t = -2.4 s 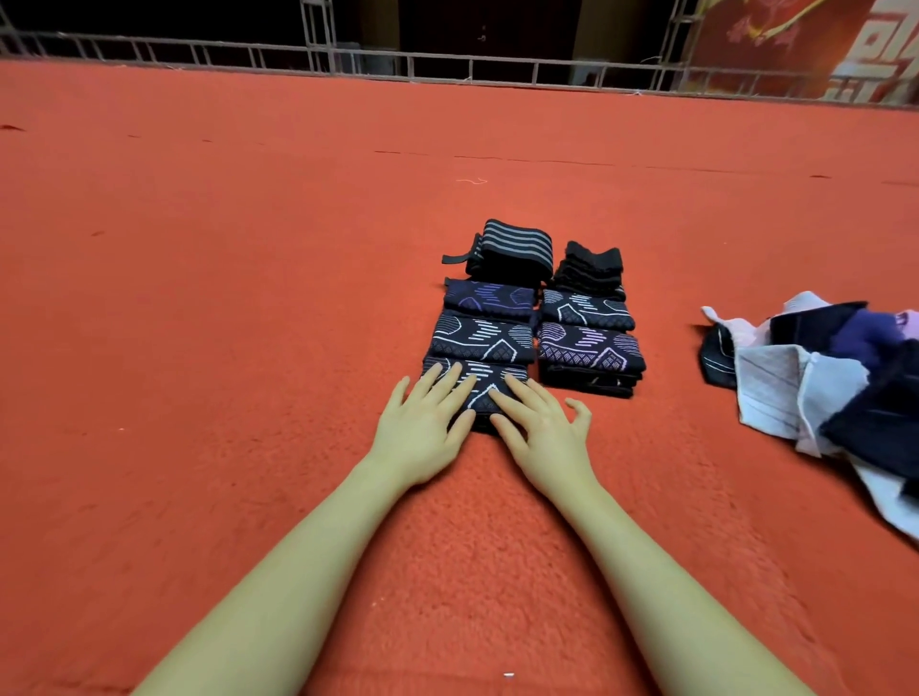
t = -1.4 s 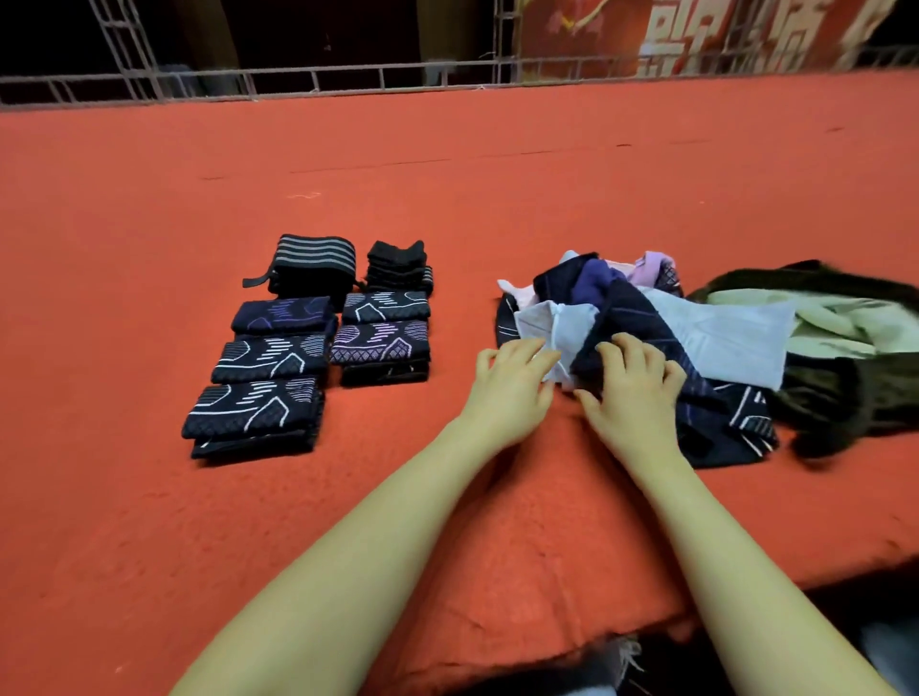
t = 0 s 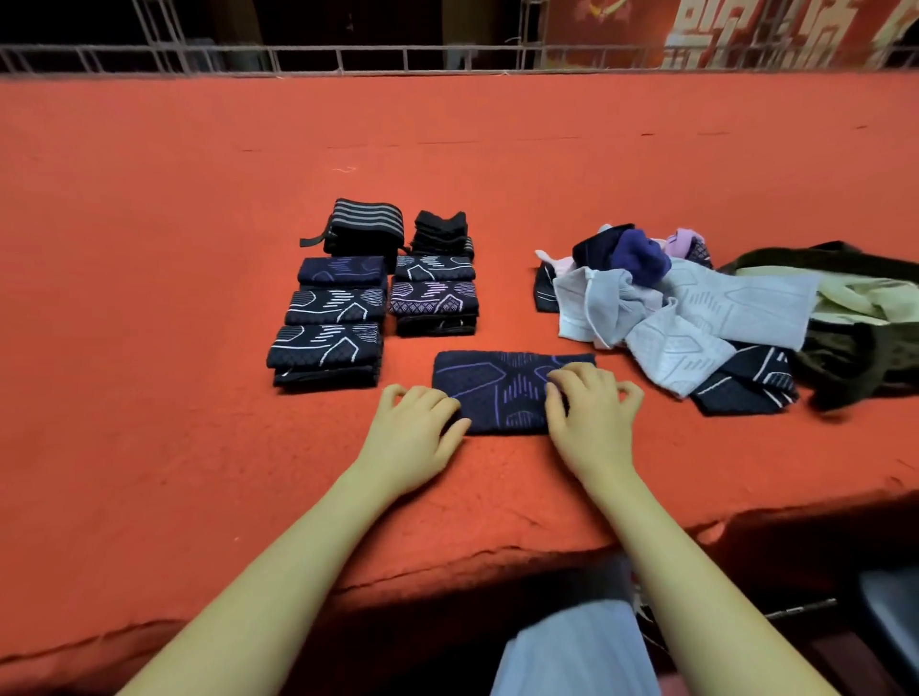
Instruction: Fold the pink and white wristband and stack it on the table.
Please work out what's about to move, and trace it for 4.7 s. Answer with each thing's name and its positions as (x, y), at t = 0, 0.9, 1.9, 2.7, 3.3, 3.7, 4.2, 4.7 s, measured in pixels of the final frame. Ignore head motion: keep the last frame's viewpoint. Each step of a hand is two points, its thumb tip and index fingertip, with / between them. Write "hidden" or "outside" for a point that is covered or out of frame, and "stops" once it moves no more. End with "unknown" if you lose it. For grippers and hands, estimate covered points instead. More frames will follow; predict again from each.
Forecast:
navy wristband with purple pattern: (510, 392) (513, 389) (483, 391) (522, 385) (520, 390) (512, 381) (463, 363) (438, 348)
left hand: (462, 421)/(446, 423) (529, 412)/(522, 371) (448, 391)/(451, 342) (519, 382)/(520, 346) (514, 385)/(536, 358) (508, 368)/(524, 344) (442, 358)/(438, 351) (416, 368)/(410, 371)
right hand: (551, 385)/(549, 383) (559, 380)/(569, 376) (483, 405)/(495, 364) (546, 366)/(555, 342) (533, 386)/(547, 389) (532, 400)/(535, 391) (484, 352)/(480, 346) (463, 369)/(455, 354)

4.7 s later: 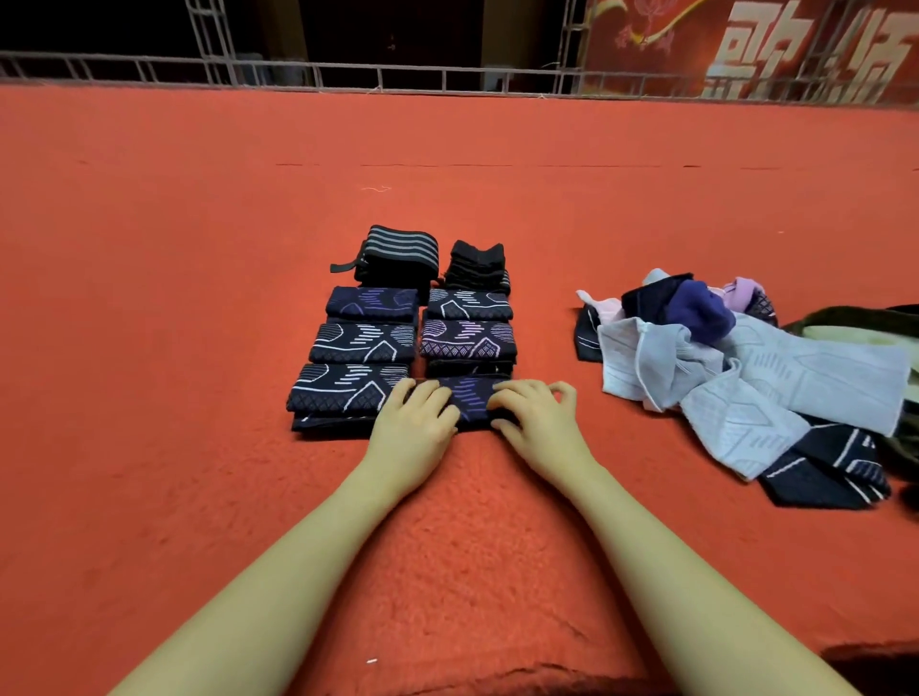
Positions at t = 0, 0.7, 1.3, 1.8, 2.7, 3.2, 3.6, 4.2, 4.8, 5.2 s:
white patterned wristband: (741, 420) (741, 420) (739, 413) (731, 393) (536, 480) (537, 470) (547, 473) (539, 478) (514, 486) (499, 484)
left hand: (445, 421)/(439, 424) (498, 431)/(488, 402) (649, 458)/(671, 426) (671, 413)/(681, 394) (500, 528)/(484, 518) (569, 524)/(553, 462) (570, 521)/(568, 473) (592, 501)/(604, 459) (507, 505)/(498, 451) (467, 504)/(422, 498)
right hand: (497, 426)/(489, 408) (538, 429)/(531, 395) (699, 454)/(715, 446) (712, 428)/(706, 418) (560, 518)/(533, 482) (616, 470)/(647, 466) (644, 483)/(663, 485) (628, 495)/(649, 494) (557, 495)/(563, 483) (516, 511)/(519, 494)

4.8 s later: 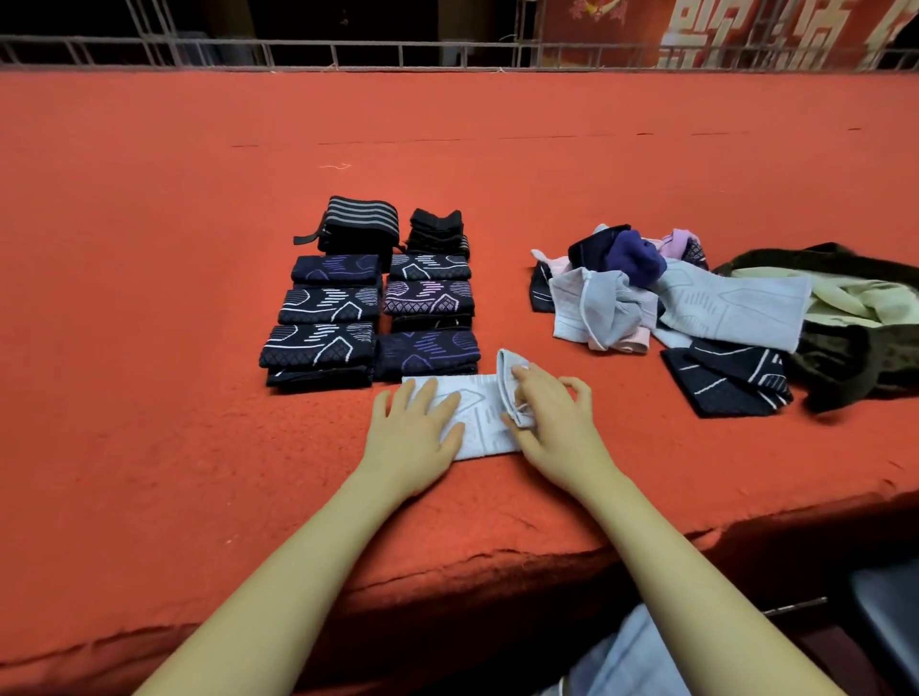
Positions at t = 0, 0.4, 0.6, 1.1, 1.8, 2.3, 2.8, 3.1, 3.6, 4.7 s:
white patterned wristband: (471, 413) (458, 414) (466, 413) (482, 405) (505, 405) (490, 396) (435, 332) (426, 321) (417, 341) (424, 338)
left hand: (464, 428)/(459, 390) (431, 436)/(391, 436) (428, 430)/(409, 410) (469, 382)/(457, 343) (495, 415)/(509, 379) (480, 374)/(493, 332) (412, 327)/(410, 324) (399, 324)/(399, 324) (407, 360)/(406, 346) (456, 350)/(454, 338)
right hand: (508, 417)/(515, 409) (472, 431)/(478, 423) (492, 419)/(479, 389) (494, 402)/(490, 379) (523, 409)/(540, 410) (504, 392)/(509, 387) (449, 324)/(453, 318) (440, 327)/(438, 314) (433, 351)/(430, 346) (512, 330)/(506, 310)

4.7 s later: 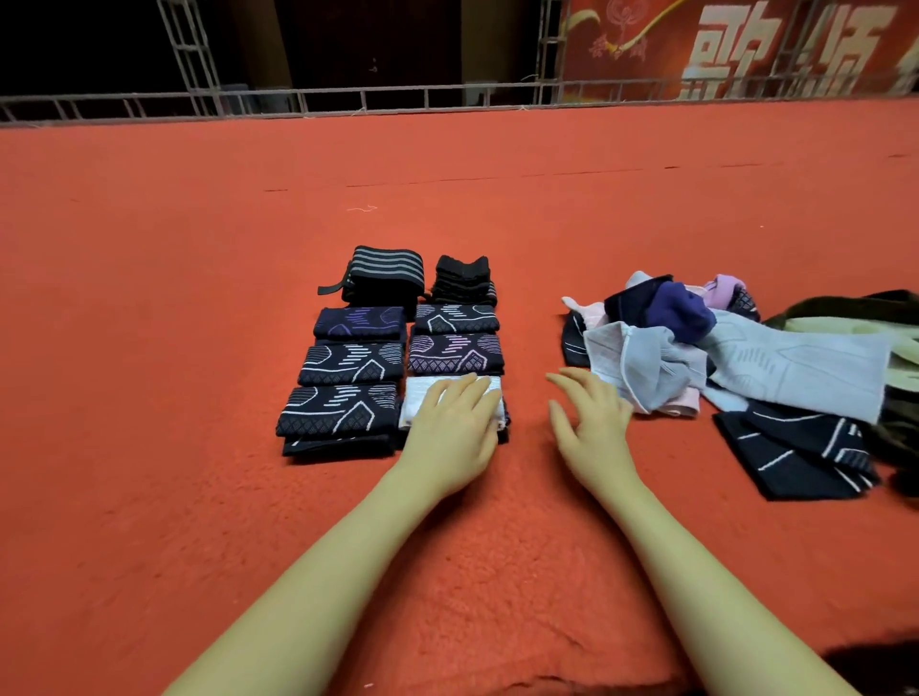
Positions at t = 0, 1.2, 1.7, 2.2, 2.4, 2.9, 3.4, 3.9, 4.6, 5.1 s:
white patterned wristband: (642, 364) (632, 381) (611, 433) (552, 475) (516, 484) (537, 490) (515, 514) (507, 519) (470, 479) (441, 464)
left hand: (490, 422)/(487, 405) (626, 403)/(633, 378) (588, 454)/(587, 447) (481, 498)/(483, 490) (436, 513)/(434, 502) (509, 459)/(496, 457) (498, 509)/(494, 504) (493, 512)/(489, 506) (412, 453)/(400, 451) (440, 519)/(433, 498)
right hand: (552, 401)/(544, 375) (646, 393)/(647, 397) (655, 430)/(657, 434) (641, 458)/(643, 461) (604, 469)/(607, 470) (571, 487)/(559, 454) (520, 488)/(525, 461) (508, 503)/(513, 503) (558, 426)/(559, 433) (491, 504)/(494, 459)

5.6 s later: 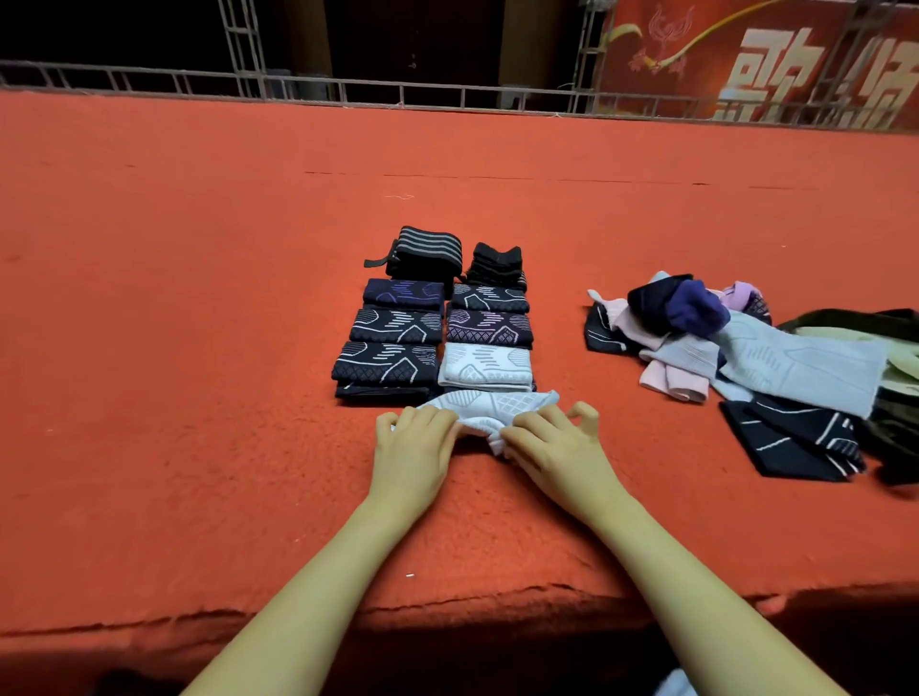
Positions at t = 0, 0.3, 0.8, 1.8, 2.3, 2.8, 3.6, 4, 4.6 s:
white patterned wristband: (485, 416) (483, 417) (474, 440) (463, 475) (461, 464) (461, 467) (482, 445) stops
left hand: (454, 424)/(450, 431) (436, 419)/(428, 424) (409, 456)/(397, 462) (510, 437)/(506, 431) (492, 423)/(489, 412) (502, 433)/(499, 404) (495, 431)/(493, 397) (463, 451)/(434, 411) (526, 468)/(521, 439)
right hand: (509, 431)/(512, 434) (534, 419)/(535, 428) (570, 437)/(564, 425) (536, 447)/(525, 441) (547, 398)/(548, 414) (544, 402)/(543, 405) (547, 410)/(545, 374) (550, 440)/(575, 414) (553, 479)/(585, 471)

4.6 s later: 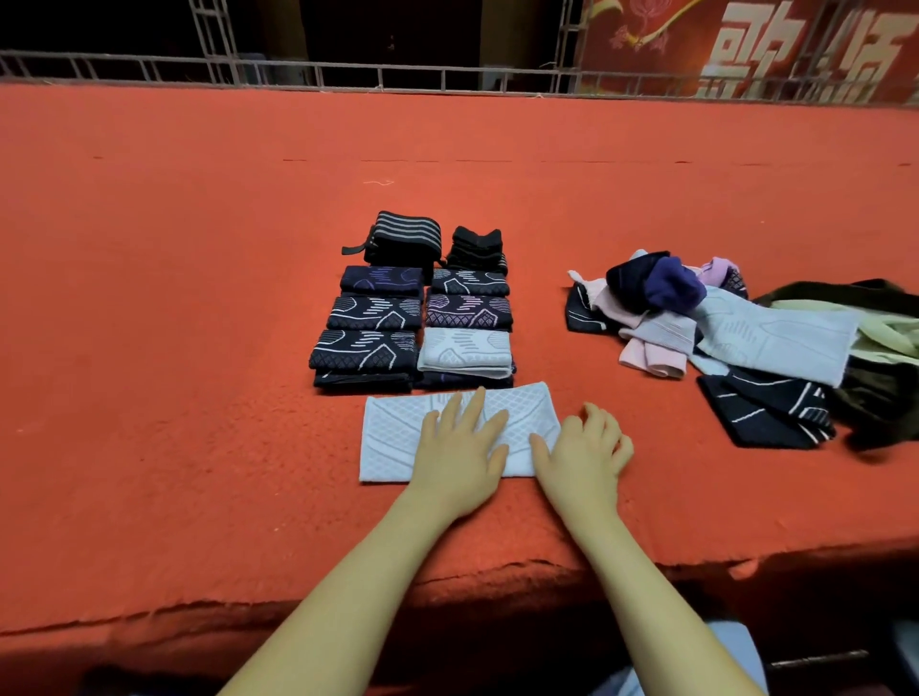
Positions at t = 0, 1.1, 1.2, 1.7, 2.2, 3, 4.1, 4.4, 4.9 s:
white patterned wristband: (462, 435) (423, 432) (424, 433) (426, 432) (435, 427) (470, 427) (452, 424) (455, 395) (471, 323)
left hand: (507, 448)/(503, 420) (396, 452)/(363, 441) (394, 452)/(357, 451) (386, 441)/(384, 411) (399, 415)/(394, 372) (465, 442)/(482, 399) (424, 424)/(423, 412) (433, 392)/(433, 385) (449, 328)/(443, 332)
right hand: (536, 458)/(567, 449) (421, 449)/(423, 444) (435, 437)/(436, 422) (423, 473)/(432, 412) (434, 464)/(433, 415) (493, 432)/(507, 419) (454, 428)/(460, 412) (473, 394)/(464, 383) (486, 330)/(482, 323)

